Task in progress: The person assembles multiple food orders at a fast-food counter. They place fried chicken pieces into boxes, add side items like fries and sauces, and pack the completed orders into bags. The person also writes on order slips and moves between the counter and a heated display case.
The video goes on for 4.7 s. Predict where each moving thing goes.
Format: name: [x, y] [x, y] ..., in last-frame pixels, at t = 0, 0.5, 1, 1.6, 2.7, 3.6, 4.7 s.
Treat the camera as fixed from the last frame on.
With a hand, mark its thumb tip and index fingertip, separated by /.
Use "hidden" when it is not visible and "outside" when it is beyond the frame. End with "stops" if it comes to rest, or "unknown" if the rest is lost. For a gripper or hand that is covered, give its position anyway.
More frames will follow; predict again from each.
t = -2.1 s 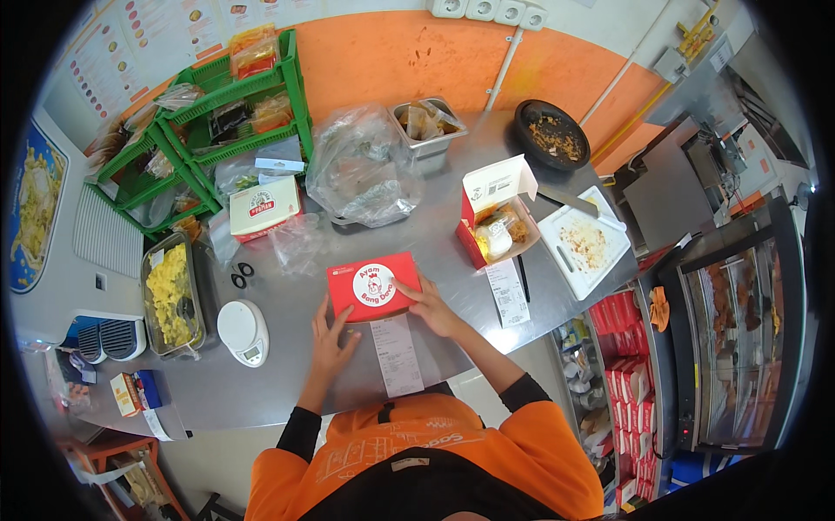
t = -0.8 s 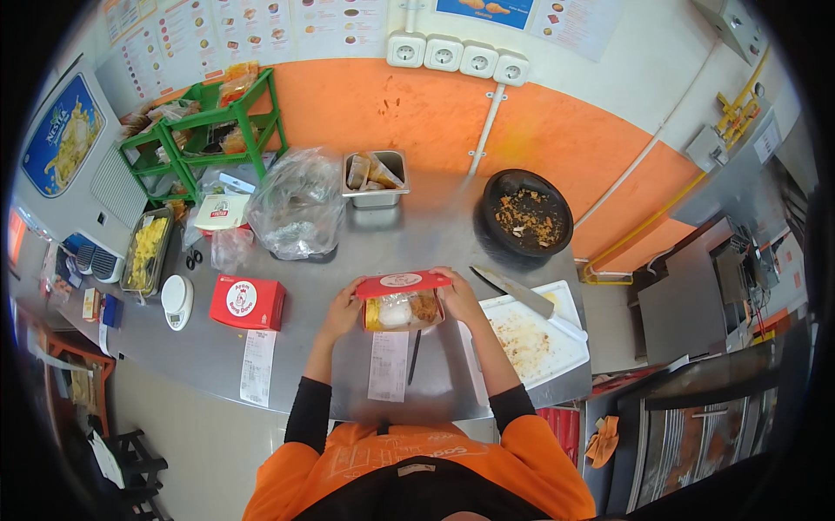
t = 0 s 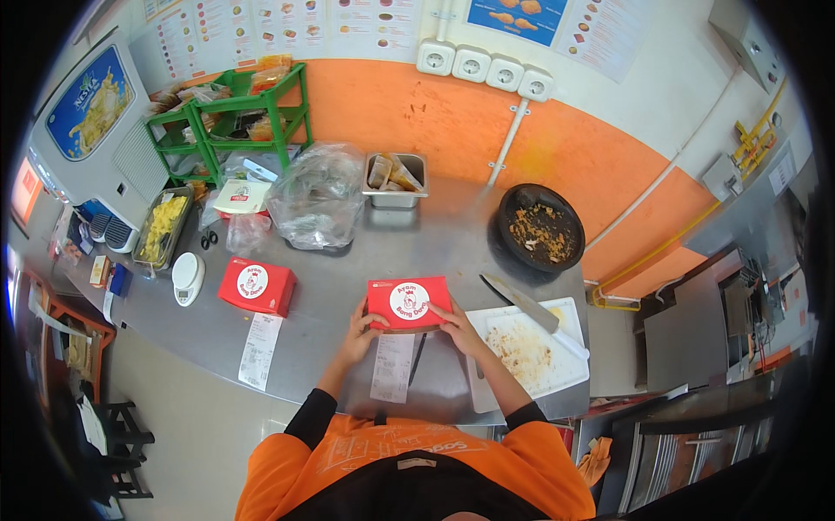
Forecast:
red chicken takeaway box: [408, 303] [406, 297] [376, 305] [139, 384] [84, 273] [83, 269] [78, 268]
long white order receipt: [393, 366] [395, 358] [348, 356] [153, 426] [63, 311] [68, 291] [67, 285]
left hand: [384, 334]/[384, 323] [392, 348]/[362, 322] [344, 340]/[354, 336] [121, 405]/[139, 393] [68, 304]/[68, 297] [83, 282]/[82, 279] [74, 281]/[77, 279]
right hand: [437, 327]/[428, 305] [432, 323]/[431, 301] [404, 332]/[396, 307] [153, 390]/[139, 375] [90, 276]/[84, 266] [107, 248]/[109, 250] [98, 241]/[101, 240]

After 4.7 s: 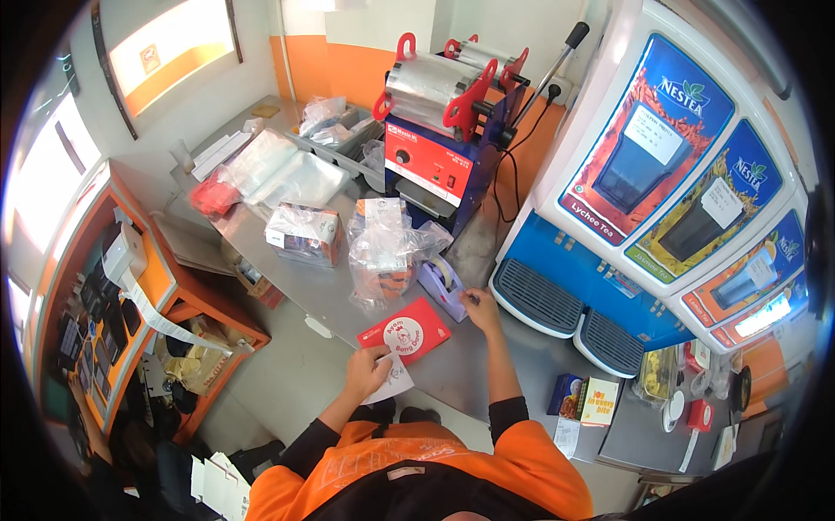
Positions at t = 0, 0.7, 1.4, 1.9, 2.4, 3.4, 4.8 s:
long white order receipt: [389, 379] [397, 335] [403, 335] [405, 336] [397, 336] stops
left hand: [391, 362]/[391, 354] [414, 321]/[408, 310] [413, 326]/[416, 318] [410, 331]/[414, 324] [566, 427]/[585, 372] [563, 414]/[574, 378] [539, 438]/[558, 414]
right hand: [462, 296]/[465, 293] [442, 339]/[438, 335] [466, 297]/[471, 294] [477, 316]/[475, 319] [584, 429]/[580, 427] [550, 397]/[549, 394] [556, 445]/[571, 455]

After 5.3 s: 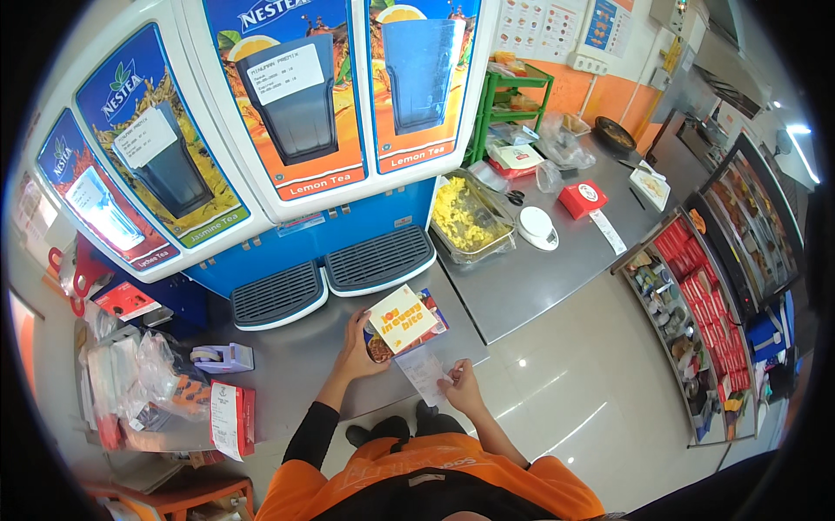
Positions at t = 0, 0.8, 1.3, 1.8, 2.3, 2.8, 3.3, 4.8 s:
red chicken takeaway box: [234, 419] [234, 419] [234, 419] [234, 419] [234, 419] [234, 419] [227, 412] [198, 421]
long white order receipt: [226, 419] [226, 419] [226, 419] [226, 419] [226, 419] [226, 419] [229, 411] [196, 420]
short white order receipt: [425, 374] [391, 330] [387, 321] [394, 320] [380, 323] stops
clear plastic bag: hidden hidden hidden hidden hidden [108, 379] [107, 388] [192, 481]
left hand: [389, 361]/[368, 314] [370, 344]/[375, 325] [375, 335]/[376, 314] [388, 340]/[394, 319] [149, 449]/[140, 447] [119, 416]/[113, 410] [116, 413]/[117, 415] [177, 501]/[185, 493]
right hand: [439, 381]/[454, 369] [399, 316]/[393, 298] [389, 330]/[409, 337] [420, 325]/[432, 338] [335, 390]/[342, 401] [249, 423]/[271, 412] [246, 415]/[280, 388] [204, 457]/[203, 462]

